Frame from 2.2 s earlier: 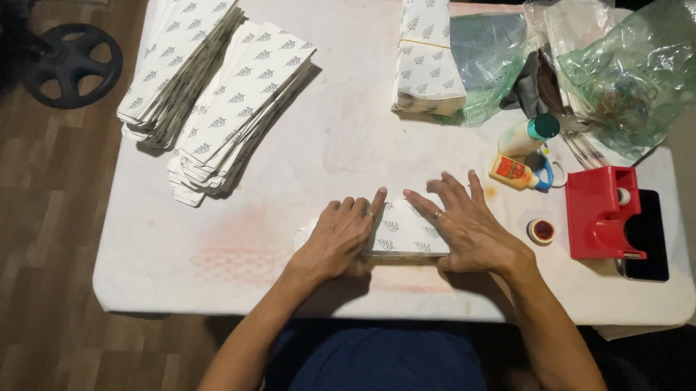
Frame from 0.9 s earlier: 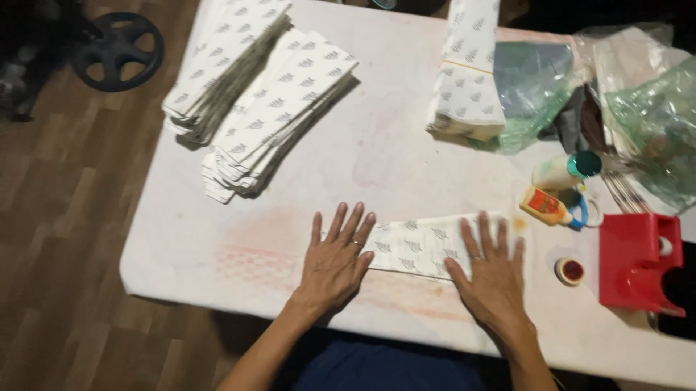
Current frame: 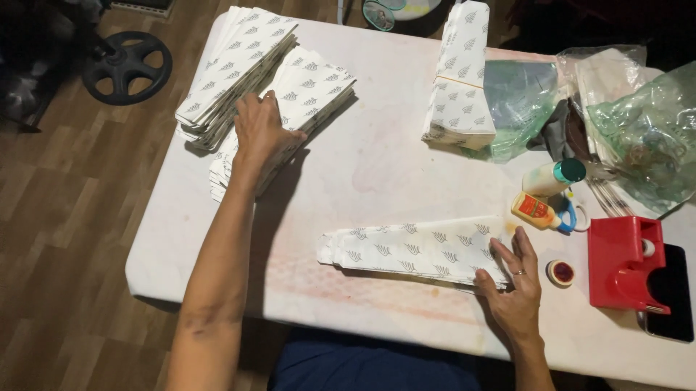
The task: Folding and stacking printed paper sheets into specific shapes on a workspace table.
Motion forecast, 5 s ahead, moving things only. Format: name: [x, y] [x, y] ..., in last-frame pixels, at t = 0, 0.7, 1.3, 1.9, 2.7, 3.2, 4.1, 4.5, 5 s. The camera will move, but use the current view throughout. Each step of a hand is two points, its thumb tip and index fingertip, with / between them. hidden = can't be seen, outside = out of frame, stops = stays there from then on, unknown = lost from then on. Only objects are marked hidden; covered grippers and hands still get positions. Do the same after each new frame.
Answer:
bunch of nested printed paper sleeves: [294, 109] [406, 255] [400, 285] [345, 277] [275, 272] [386, 291] [297, 285] [389, 292] [242, 271]
leaf-printed paper sleeve: hidden hidden [468, 283] [430, 250] hidden hidden hidden hidden hidden
leaf-printed paper sleeve: hidden hidden hidden hidden [436, 265] [424, 244] hidden hidden hidden
left hand: [305, 136]/[271, 105] [367, 285]/[380, 244] [352, 316]/[363, 257] [295, 320]/[303, 262] [236, 322]/[237, 266] [341, 326]/[348, 266] [247, 335]/[252, 270] [337, 329]/[345, 266] [198, 326]/[176, 332]
right hand: [480, 271]/[495, 242] [459, 266]/[473, 240] [468, 277]/[474, 261] [484, 267]/[478, 265] [491, 276]/[498, 263] [439, 289]/[440, 280] [516, 259]/[520, 251] [448, 290]/[446, 281] [499, 272]/[507, 258]

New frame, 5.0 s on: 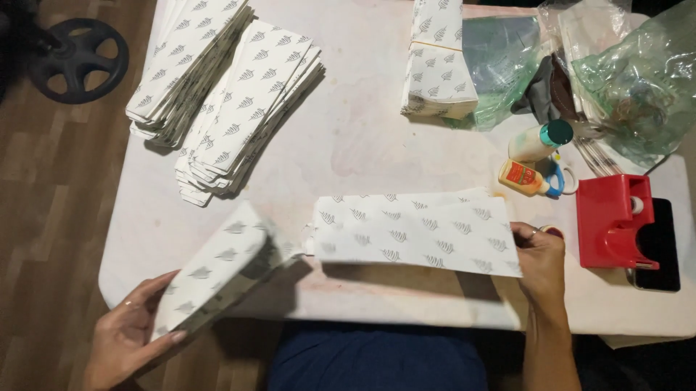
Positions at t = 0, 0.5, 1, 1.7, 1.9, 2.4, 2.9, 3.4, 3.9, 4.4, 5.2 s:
stack of flattened printed paper sleeves: [408, 226] [408, 226] [408, 226] [408, 226] [408, 226] [408, 226] [408, 226] [408, 226] [408, 226] [432, 238] [410, 233]
bunch of nested printed paper sleeves: [221, 272] [373, 279] [256, 270] [377, 278] [372, 277] [229, 263] [378, 274] [224, 256] [425, 234] [412, 232] hidden
leaf-printed paper sleeve: hidden hidden [427, 240] [405, 223] [405, 223] hidden hidden hidden hidden hidden hidden
leaf-printed paper sleeve: hidden hidden hidden hidden [450, 267] [409, 232] [402, 217] hidden hidden hidden hidden
leaf-printed paper sleeve: hidden hidden hidden hidden hidden hidden [450, 262] [430, 249] [466, 268] hidden hidden
left hand: [182, 332]/[160, 341] [325, 317]/[330, 257] [220, 326]/[214, 266] [329, 315]/[334, 253] [323, 314]/[328, 257] [187, 330]/[173, 269] [330, 313]/[335, 253] [177, 320]/[156, 259] [392, 280]/[398, 212] [386, 296]/[405, 197] [404, 251]/[402, 209]
right hand: [488, 242]/[495, 226] [434, 267]/[434, 257] [483, 247]/[489, 232] [439, 262]/[440, 253] [448, 260]/[445, 249] [503, 220]/[500, 211] [441, 265]/[437, 251] [499, 239]/[501, 224] [487, 236]/[487, 235] [431, 298]/[427, 197] [398, 256]/[401, 210]

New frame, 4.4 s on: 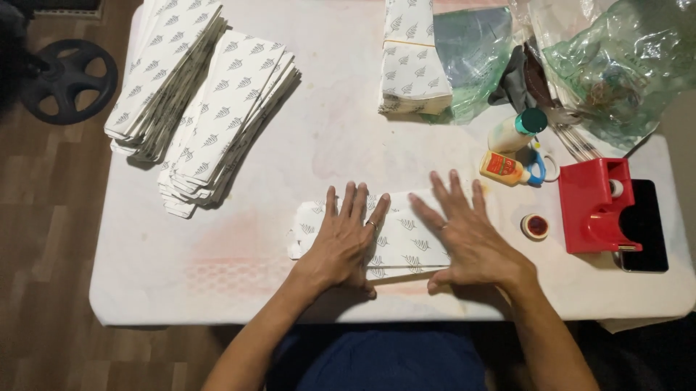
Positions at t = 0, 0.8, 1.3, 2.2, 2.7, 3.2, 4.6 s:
stack of flattened printed paper sleeves: [396, 236] [377, 228] stops
bunch of nested printed paper sleeves: hidden [230, 109] [230, 109] [259, 139] [386, 247] [238, 257] [259, 262]
left hand: [374, 295]/[387, 196] [388, 249]/[385, 208] [353, 232]/[342, 194] [247, 183]/[209, 129] [334, 292]/[329, 221] [193, 315]/[177, 248] [219, 332]/[204, 262]
right hand: [418, 295]/[407, 194] [382, 255]/[384, 209] [436, 239]/[443, 200] [470, 221]/[472, 193] [444, 232]/[446, 220] [473, 230]/[474, 223] [475, 228]/[475, 219]

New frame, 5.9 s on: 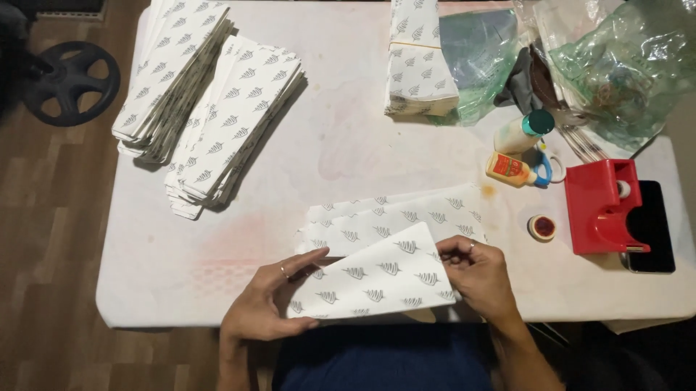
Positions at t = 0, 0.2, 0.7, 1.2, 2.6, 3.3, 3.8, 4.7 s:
bunch of nested printed paper sleeves: [372, 279] [373, 281] [210, 275] [374, 282] [311, 283] [381, 268] [404, 241] hidden
leaf-printed paper sleeve: hidden [450, 268] [398, 226] [394, 217] hidden hidden hidden hidden
leaf-printed paper sleeve: hidden hidden hidden hidden [451, 254] [403, 221] hidden hidden
left hand: [321, 323]/[323, 250] [322, 323]/[324, 249] [181, 348]/[154, 283] [320, 329]/[319, 253] [262, 334]/[254, 264] [326, 313]/[334, 246] [388, 295]/[386, 199] [397, 251]/[389, 205]
right hand: [429, 265]/[430, 252] [435, 263]/[433, 246] [487, 223]/[488, 208] [437, 262]/[434, 250] [482, 242]/[487, 220] [447, 252]/[443, 248] [457, 253]/[474, 187] [399, 249]/[393, 206]

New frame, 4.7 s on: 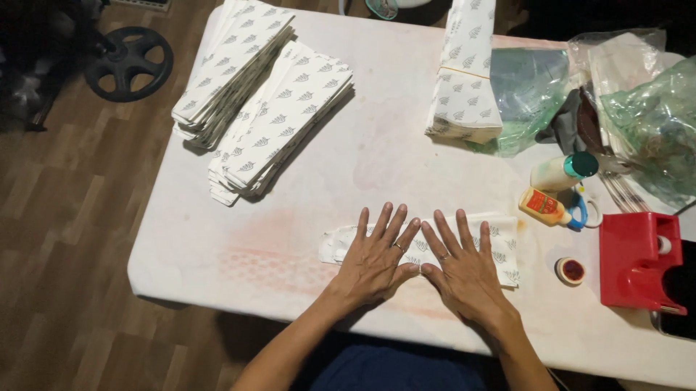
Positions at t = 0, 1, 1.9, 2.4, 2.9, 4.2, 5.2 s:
bunch of nested printed paper sleeves: [288, 115] [289, 101] [416, 267] [265, 258] [358, 283] [357, 281] [394, 288]
leaf-printed paper sleeve: hidden hidden hidden hidden hidden [469, 275] [436, 234]
left hand: [421, 268]/[420, 221] [291, 152]/[255, 103] [353, 302]/[367, 236] [207, 319]/[199, 250] [303, 318]/[293, 295] [309, 322]/[313, 250] [340, 327]/[348, 249]
right hand: [422, 266]/[423, 223] [497, 263]/[510, 234] [482, 259]/[484, 249] [531, 244]/[524, 234] [449, 276]/[450, 273] [484, 268]/[488, 256] [461, 280]/[458, 270]

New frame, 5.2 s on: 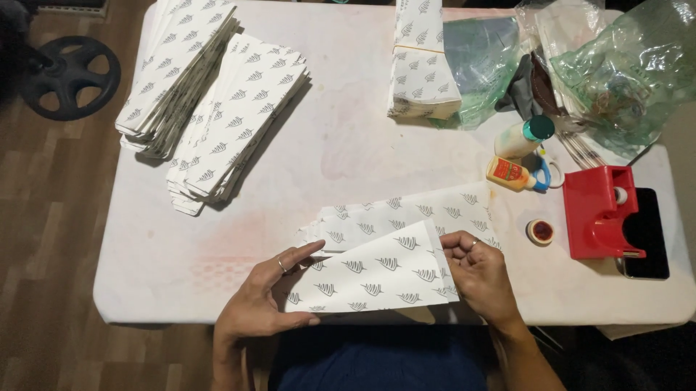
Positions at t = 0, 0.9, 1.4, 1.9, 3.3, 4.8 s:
bunch of nested printed paper sleeves: [370, 275] [355, 279] [362, 275] [222, 275] [348, 277] [416, 213]
leaf-printed paper sleeve: hidden hidden [437, 260] [407, 219] [407, 219] hidden
left hand: [321, 322]/[319, 243] [305, 322]/[305, 247] [312, 322]/[312, 246] [184, 346]/[165, 286] [295, 324]/[294, 254] [385, 244]/[391, 199]
right hand: [436, 257]/[433, 247] [418, 261]/[421, 253] [444, 252]/[438, 239] [510, 212]/[512, 199] [426, 265]/[424, 243] [493, 216]/[487, 211]

